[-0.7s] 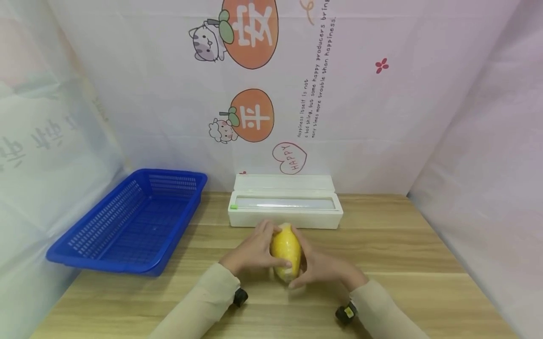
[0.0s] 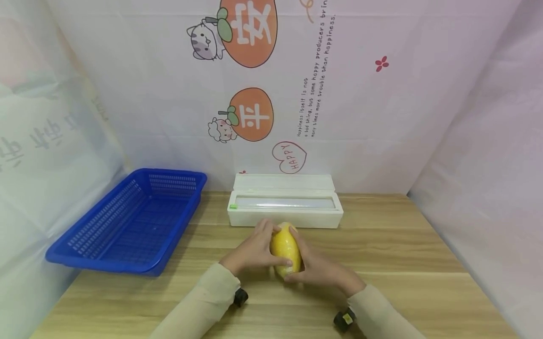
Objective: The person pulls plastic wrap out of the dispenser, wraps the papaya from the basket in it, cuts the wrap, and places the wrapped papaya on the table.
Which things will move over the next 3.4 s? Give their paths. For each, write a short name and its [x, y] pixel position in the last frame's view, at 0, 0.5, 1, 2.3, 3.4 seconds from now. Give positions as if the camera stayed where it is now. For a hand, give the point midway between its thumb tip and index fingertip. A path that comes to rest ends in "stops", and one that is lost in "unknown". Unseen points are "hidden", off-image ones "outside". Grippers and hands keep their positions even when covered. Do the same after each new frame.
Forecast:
left hand: [291, 246] [291, 246] [293, 241] [287, 240] [283, 232]
right hand: [292, 251] [298, 247] [306, 248] [307, 232] [301, 232]

